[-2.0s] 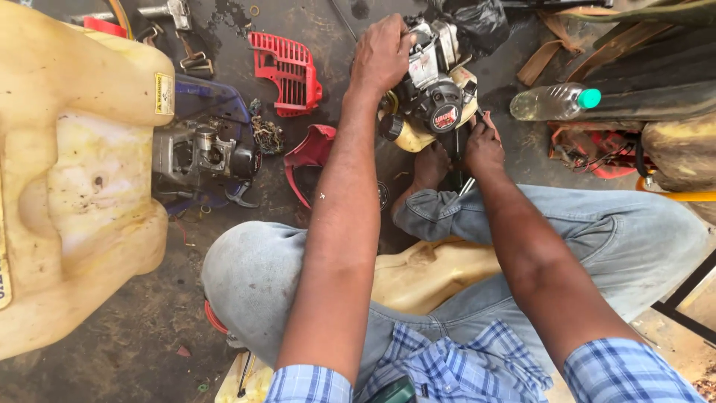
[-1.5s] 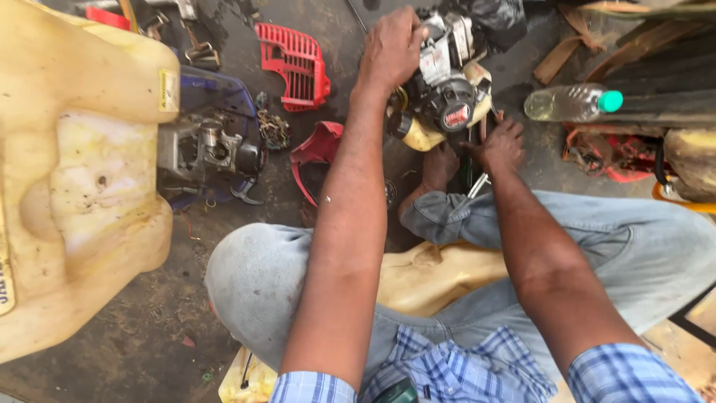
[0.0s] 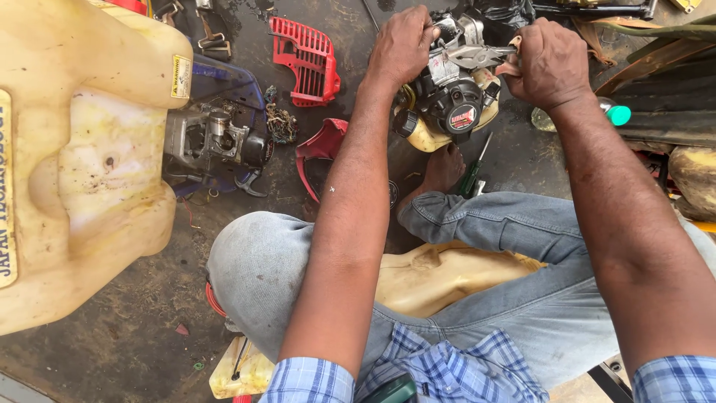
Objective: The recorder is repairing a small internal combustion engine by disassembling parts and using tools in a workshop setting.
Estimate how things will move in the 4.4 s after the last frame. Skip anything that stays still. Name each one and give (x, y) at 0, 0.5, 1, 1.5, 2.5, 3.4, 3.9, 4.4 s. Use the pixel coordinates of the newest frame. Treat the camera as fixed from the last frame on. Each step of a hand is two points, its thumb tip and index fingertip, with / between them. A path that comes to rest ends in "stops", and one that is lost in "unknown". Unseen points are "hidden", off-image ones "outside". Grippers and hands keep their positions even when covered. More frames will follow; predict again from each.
small engine with black recoil starter: (450, 81) (450, 80) (450, 80) (451, 83) (450, 83) (452, 89) (454, 80) (467, 60)
pliers with pink handles: (492, 56) (495, 53) (492, 56) (490, 56) (497, 60) (525, 50) (499, 140) (499, 140)
left hand: (436, 27)/(422, 31) (438, 29)/(424, 29) (436, 28)/(423, 29) (435, 31)/(424, 30) (438, 32)/(426, 30) (443, 39)/(431, 36) (434, 47)/(422, 43) (447, 63)/(434, 57)
right hand: (496, 65)/(529, 45) (503, 61)/(528, 42) (501, 63)/(528, 41) (500, 62)/(527, 43) (503, 69)/(537, 55) (511, 85)/(541, 68) (506, 101)/(516, 94) (456, 84)/(461, 85)

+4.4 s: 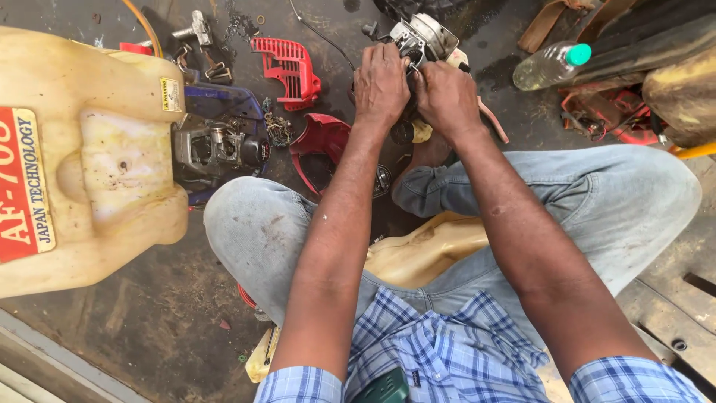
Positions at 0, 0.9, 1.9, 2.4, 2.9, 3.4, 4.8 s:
pliers with pink handles: (488, 116) (488, 116) (488, 116) (488, 116) (488, 116) (488, 116) (495, 102)
left hand: (408, 61)/(396, 59) (409, 70)/(399, 56) (412, 79)/(403, 71) (412, 78)/(402, 72) (412, 80)/(402, 73) (414, 80)/(404, 74) (399, 53)/(390, 59)
right hand: (416, 76)/(423, 76) (419, 81)/(413, 91) (427, 80)/(432, 88) (424, 84)/(431, 94) (422, 84)/(426, 92) (429, 84)/(424, 95) (468, 107)/(473, 107)

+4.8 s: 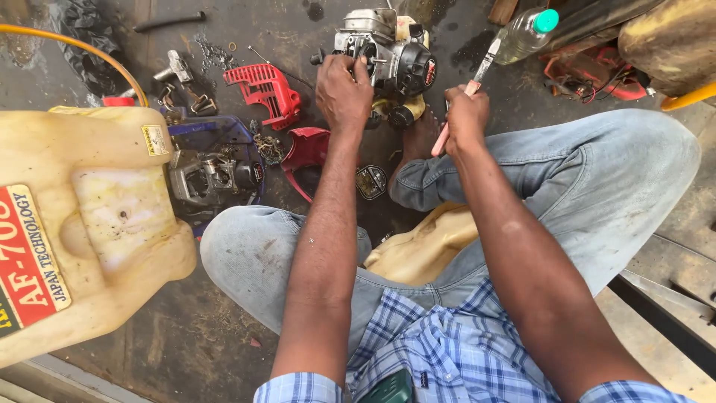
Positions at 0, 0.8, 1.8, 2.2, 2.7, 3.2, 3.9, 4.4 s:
pliers with pink handles: (472, 87) (404, 102) (399, 90) (396, 83) (398, 82) (395, 89) stops
right hand: (448, 95)/(454, 93) (383, 138)/(411, 101) (375, 120)/(417, 84) (380, 119)/(418, 78) (379, 117)/(415, 77) (376, 127)/(412, 80) (372, 122)/(414, 80) (377, 117)/(414, 75)

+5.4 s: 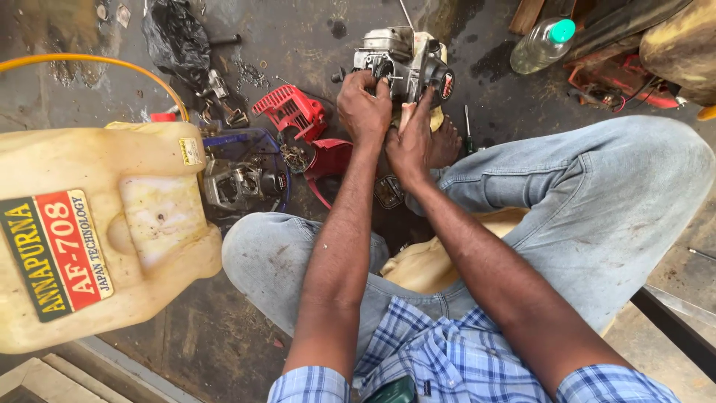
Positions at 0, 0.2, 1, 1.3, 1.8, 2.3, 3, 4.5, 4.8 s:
small engine with black recoil starter: (401, 72) (399, 72) (396, 74) (388, 87) stops
pliers with pink handles: (412, 96) (404, 94) (469, 46) (465, 73) (437, 94) (431, 100) (427, 102) (450, 124) (444, 129)
left hand: (381, 80)/(374, 82) (381, 81)/(374, 82) (377, 79)/(367, 80) (367, 79)/(355, 79) (370, 83)/(358, 79) (370, 82)/(361, 79) (371, 81)/(361, 82) (390, 90)/(371, 85) (396, 93)/(375, 90)
right hand: (394, 129)/(430, 84) (394, 126)/(429, 82) (466, 95)/(480, 77) (504, 104)/(494, 79) (475, 119)/(467, 92) (473, 129)/(467, 109) (467, 131)/(469, 113) (439, 162)/(431, 140) (434, 168)/(427, 147)

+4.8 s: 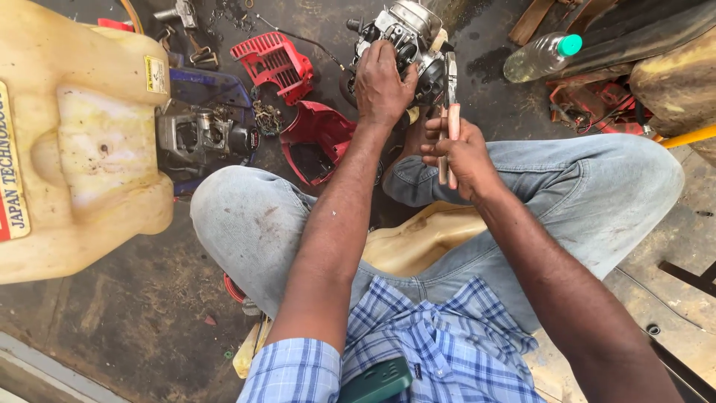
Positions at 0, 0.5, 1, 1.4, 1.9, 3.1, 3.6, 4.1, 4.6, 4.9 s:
small engine with black recoil starter: (405, 54) (411, 57) (412, 52) (399, 40) (399, 26) (404, 34) (405, 35) (412, 37) stops
pliers with pink handles: (452, 112) (450, 116) (453, 110) (464, 71) (472, 79) (468, 85) (466, 91) (449, 103) (442, 99) (439, 99)
left hand: (414, 65)/(395, 55) (408, 67)/(399, 59) (422, 75)/(408, 64) (410, 67)/(404, 61) (422, 57)/(418, 50) (422, 57)/(417, 51) (422, 58)/(416, 51) (426, 62)/(426, 51) stops
right hand: (434, 148)/(430, 126) (433, 148)/(428, 127) (433, 147)/(430, 125) (466, 121)/(456, 93) (502, 109)/(492, 84) (490, 115)/(497, 107) (487, 132)/(473, 106) (424, 148)/(430, 127) (420, 140)/(427, 130) (422, 140)/(428, 130)

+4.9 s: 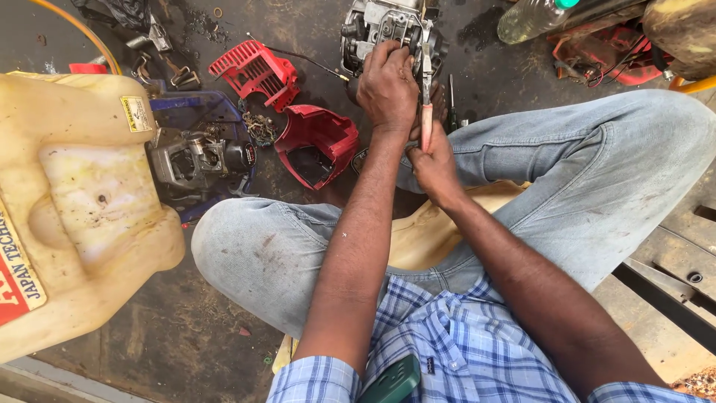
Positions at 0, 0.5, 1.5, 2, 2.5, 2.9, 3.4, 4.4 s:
pliers with pink handles: (426, 98) (442, 101) (436, 101) (440, 98) (435, 97) (449, 98) (443, 94) (492, 42)
left hand: (408, 61)/(406, 52) (407, 63)/(406, 53) (410, 60)/(404, 59) (413, 59)/(408, 58) (411, 62)/(407, 59) (411, 62)/(406, 59) (413, 63)/(394, 47) (407, 88)/(342, 70)
right hand: (415, 145)/(419, 133) (417, 150)/(420, 134) (421, 148)/(424, 132) (422, 148)/(426, 132) (425, 150)/(427, 133) (422, 147)/(425, 130) (422, 147)/(424, 130) (468, 90)/(502, 52)

